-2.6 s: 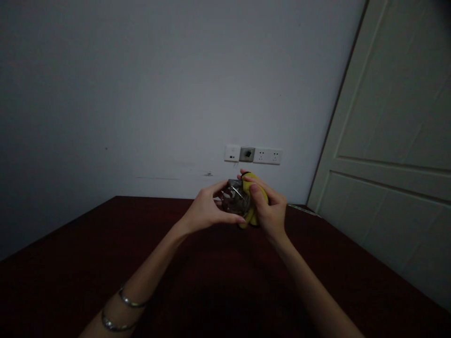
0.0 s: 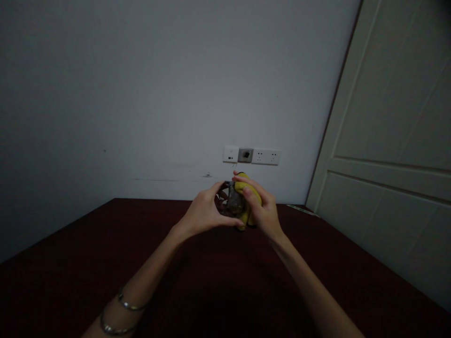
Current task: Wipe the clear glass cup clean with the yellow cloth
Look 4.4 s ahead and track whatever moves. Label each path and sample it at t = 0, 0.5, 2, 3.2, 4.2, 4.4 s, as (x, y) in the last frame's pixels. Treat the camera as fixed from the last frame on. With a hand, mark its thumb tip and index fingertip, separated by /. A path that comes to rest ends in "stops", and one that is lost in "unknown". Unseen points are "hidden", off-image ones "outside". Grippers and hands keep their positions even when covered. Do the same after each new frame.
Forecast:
clear faceted glass cup: (230, 199) (232, 203) (235, 200) (210, 195) (220, 211) (218, 207)
yellow and black cloth: (249, 197) (251, 194) (244, 191) (221, 204) (226, 198) (228, 195)
left hand: (243, 225)/(233, 184) (247, 230)/(237, 186) (250, 213)/(234, 184) (205, 184)/(220, 194) (218, 190)/(229, 214) (214, 188)/(230, 207)
right hand: (245, 188)/(236, 179) (243, 186)/(235, 180) (250, 184)/(249, 175) (226, 215)/(219, 199) (232, 209)/(223, 193) (232, 206)/(225, 189)

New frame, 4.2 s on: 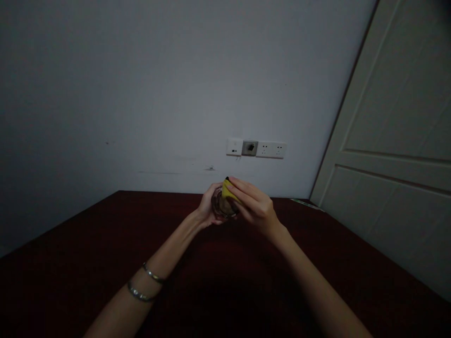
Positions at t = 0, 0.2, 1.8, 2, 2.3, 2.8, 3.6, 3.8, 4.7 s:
clear faceted glass cup: (223, 204) (222, 199) hidden (220, 205) (215, 206) (216, 200) (216, 191) (223, 196) (239, 207)
yellow and black cloth: (230, 191) (232, 187) (224, 196) (223, 196) (221, 202) (225, 200) (226, 204) (240, 201) (251, 203)
right hand: (235, 201)/(227, 185) (236, 199)/(229, 182) (223, 204)/(217, 191) (224, 205)/(217, 192) (224, 209)/(214, 196) (227, 210)/(215, 197) (227, 212)/(215, 204) (242, 187)/(238, 182) (246, 186)/(244, 188)

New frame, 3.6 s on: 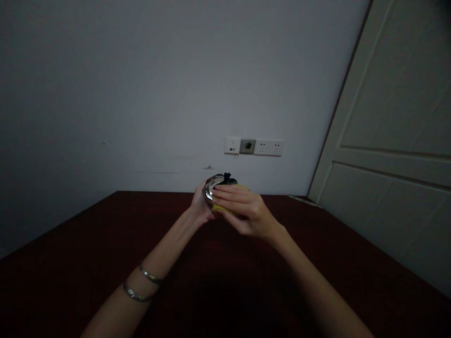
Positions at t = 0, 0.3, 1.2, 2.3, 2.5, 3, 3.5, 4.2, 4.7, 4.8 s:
clear faceted glass cup: (214, 190) (221, 194) (237, 205) (230, 201) (232, 200) (236, 203) (235, 198) (234, 194) stops
yellow and black cloth: (223, 202) (238, 199) (249, 201) (242, 207) (243, 205) (248, 205) (248, 201) stops
left hand: (216, 182)/(222, 190) (216, 180)/(230, 194) (242, 219)/(240, 188) (237, 213)/(232, 193) (240, 210)/(232, 191) (242, 214)/(239, 201) (241, 208)/(235, 190) (241, 203)/(232, 185) stops
right hand: (225, 210)/(213, 202) (240, 185)/(235, 180) (244, 184)/(242, 186) (239, 187)/(234, 185) (240, 188)/(236, 184) (246, 188)/(240, 191) (246, 183)/(241, 188) stops

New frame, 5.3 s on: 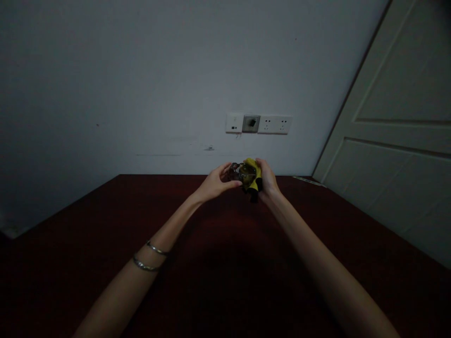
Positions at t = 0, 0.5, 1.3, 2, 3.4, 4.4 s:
left hand: (242, 186)/(241, 168) (245, 181)/(230, 161) (244, 180)/(234, 162) (244, 188)/(243, 170) (240, 178)/(231, 156) (240, 178)/(230, 160)

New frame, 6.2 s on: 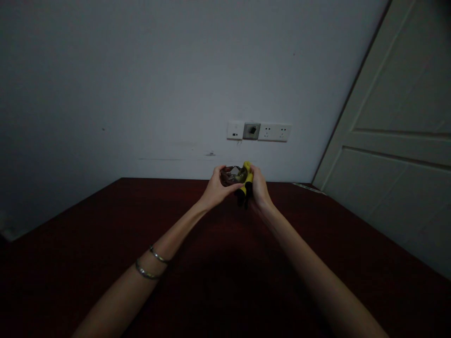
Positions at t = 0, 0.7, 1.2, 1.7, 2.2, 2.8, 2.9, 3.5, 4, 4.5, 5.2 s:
clear faceted glass cup: (233, 176) (242, 180) (229, 172) (228, 169) (212, 171) (154, 213) (145, 220) (130, 240) stops
yellow and black cloth: (247, 181) (257, 177) (243, 184) (235, 204) (216, 226) (226, 228) stops
left hand: (243, 185)/(229, 167) (249, 197)/(245, 175) (236, 181)/(225, 164) (236, 176)/(226, 163) (218, 179)/(211, 164) (148, 229)/(155, 202) (136, 237)/(146, 209) (119, 261)/(133, 228) (118, 264)/(133, 232) stops
right hand: (249, 165)/(244, 169) (259, 160)/(250, 165) (244, 166)/(239, 170) (229, 207)/(221, 193) (213, 238)/(206, 216) (155, 230)/(154, 212) (146, 238)/(146, 219) (130, 258)/(139, 230) (129, 261)/(139, 233) (130, 262)/(136, 235) (130, 260)/(135, 237)

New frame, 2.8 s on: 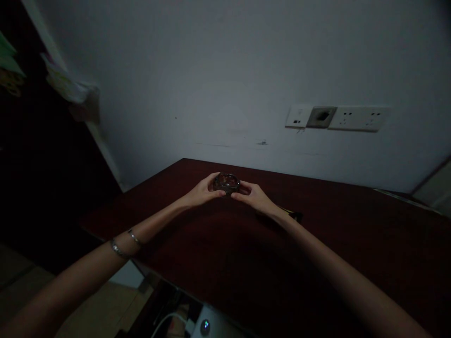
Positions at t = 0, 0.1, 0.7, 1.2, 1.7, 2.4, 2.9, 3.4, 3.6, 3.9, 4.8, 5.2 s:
clear faceted glass cup: (227, 183) (219, 187) (204, 200) (203, 202) (203, 203) (203, 203) (218, 195) (375, 222) (400, 237) (400, 238) (390, 240) (390, 243)
left hand: (225, 194)/(226, 175) (217, 198)/(219, 180) (199, 213)/(205, 193) (197, 215)/(204, 196) (197, 215)/(202, 196) (197, 214)/(203, 197) (214, 207)/(220, 188) (381, 240)/(376, 217) (414, 257)/(408, 232) (415, 259)/(410, 238) (404, 260)/(394, 234) (385, 239)/(354, 207)
right hand: (231, 196)/(226, 183) (222, 200)/(219, 187) (205, 213)/(208, 196) (204, 215)/(207, 198) (204, 216)/(205, 199) (204, 215)/(205, 200) (221, 206)/(222, 191) (392, 240)/(380, 217) (421, 257)/(405, 232) (421, 259)/(406, 233) (411, 260)/(401, 236) (447, 232)/(441, 219)

